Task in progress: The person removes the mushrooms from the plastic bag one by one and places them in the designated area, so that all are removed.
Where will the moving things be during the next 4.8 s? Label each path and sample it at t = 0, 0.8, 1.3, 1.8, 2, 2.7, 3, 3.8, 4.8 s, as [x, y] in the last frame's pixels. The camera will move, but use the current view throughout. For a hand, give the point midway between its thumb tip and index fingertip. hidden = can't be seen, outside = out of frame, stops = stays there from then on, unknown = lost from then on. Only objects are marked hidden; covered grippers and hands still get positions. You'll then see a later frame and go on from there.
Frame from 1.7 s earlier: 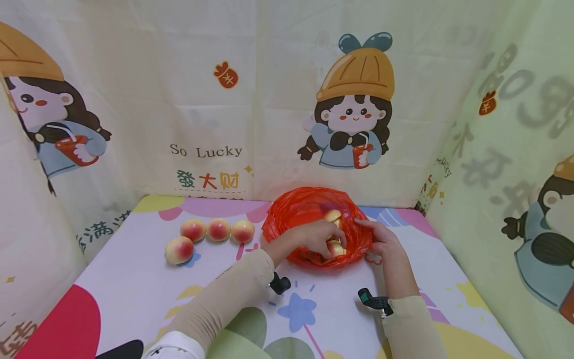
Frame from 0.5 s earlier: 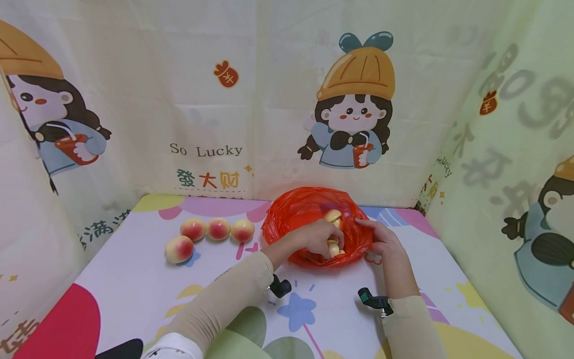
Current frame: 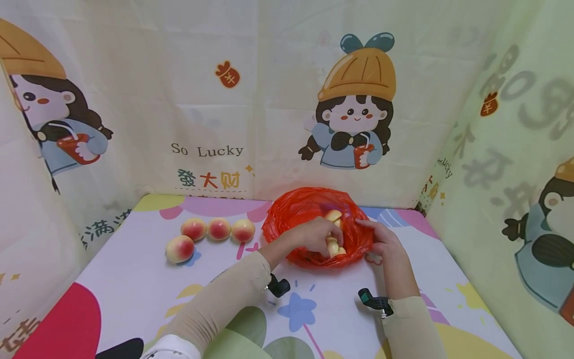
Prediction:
cream toy mushroom with reddish cap: [331, 244] [326, 242] [322, 240] [317, 238] [315, 238] [292, 236] [279, 236] [248, 239] [225, 240]
left hand: [336, 254] [332, 248] [326, 244] [318, 242] [316, 243] [292, 240] [279, 241] [246, 244] [222, 243]

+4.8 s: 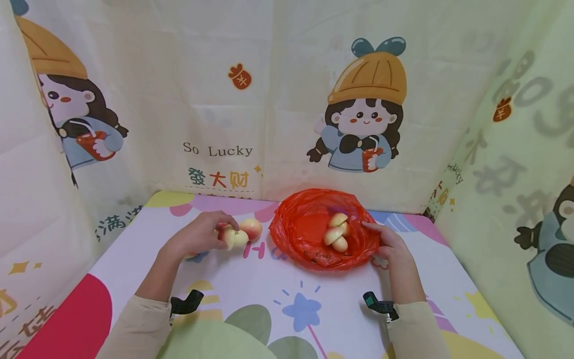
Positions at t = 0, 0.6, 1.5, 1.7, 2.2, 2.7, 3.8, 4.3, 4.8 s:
cream toy mushroom with reddish cap: [233, 238] [225, 242] [222, 244] stops
left hand: [230, 241] [222, 244] [219, 246] stops

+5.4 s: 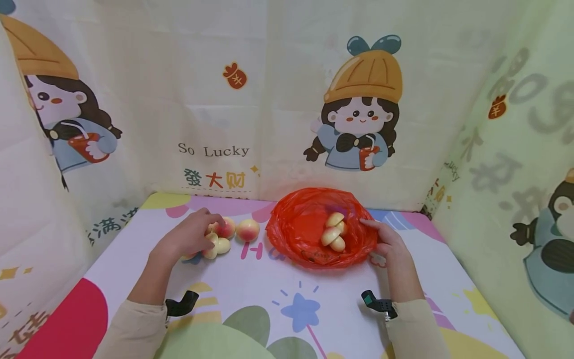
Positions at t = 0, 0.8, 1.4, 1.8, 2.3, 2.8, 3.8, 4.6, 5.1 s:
cream toy mushroom with reddish cap: [334, 238] [334, 238] [334, 238] [334, 238] [335, 239] [335, 239] [330, 236] [319, 233] [310, 233]
left hand: [217, 239] [290, 229] [320, 230] [332, 233] [338, 238] [339, 241] [333, 238] [321, 232] [312, 232]

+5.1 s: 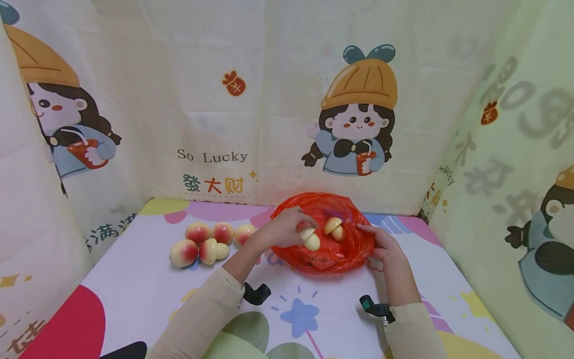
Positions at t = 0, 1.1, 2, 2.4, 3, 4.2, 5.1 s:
cream toy mushroom with reddish cap: [309, 237] [278, 238] [253, 245] [247, 246] [243, 247] [241, 252] [241, 253]
left hand: [310, 236] [277, 239] [253, 246] [247, 248] [243, 248] [243, 252] [241, 253]

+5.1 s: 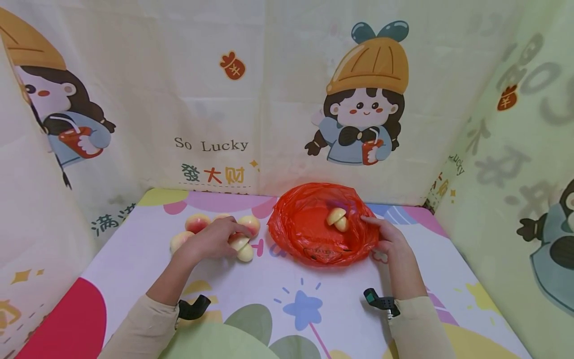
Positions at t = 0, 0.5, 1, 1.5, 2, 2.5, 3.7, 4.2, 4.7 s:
left hand: [243, 247] [244, 248] [244, 246] [253, 241] [271, 231] [297, 225] [335, 216] [340, 215] [345, 217]

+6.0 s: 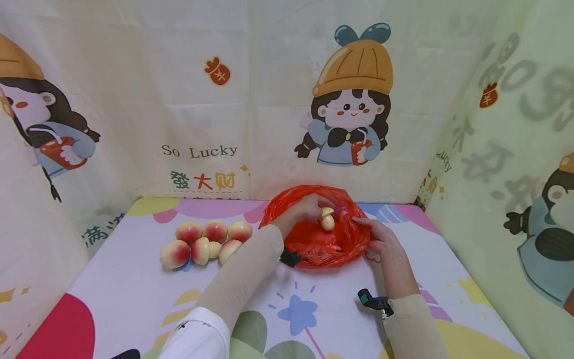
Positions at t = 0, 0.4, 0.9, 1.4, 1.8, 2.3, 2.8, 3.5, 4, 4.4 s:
cream toy mushroom with reddish cap: [327, 217] [322, 217] [321, 220] [317, 222] [313, 229] [308, 235] [299, 242] [281, 255] [267, 267] [256, 275]
left hand: [329, 214] [324, 213] [322, 217] [318, 221] [314, 228] [309, 235] [299, 241] [281, 256] [268, 266] [259, 275]

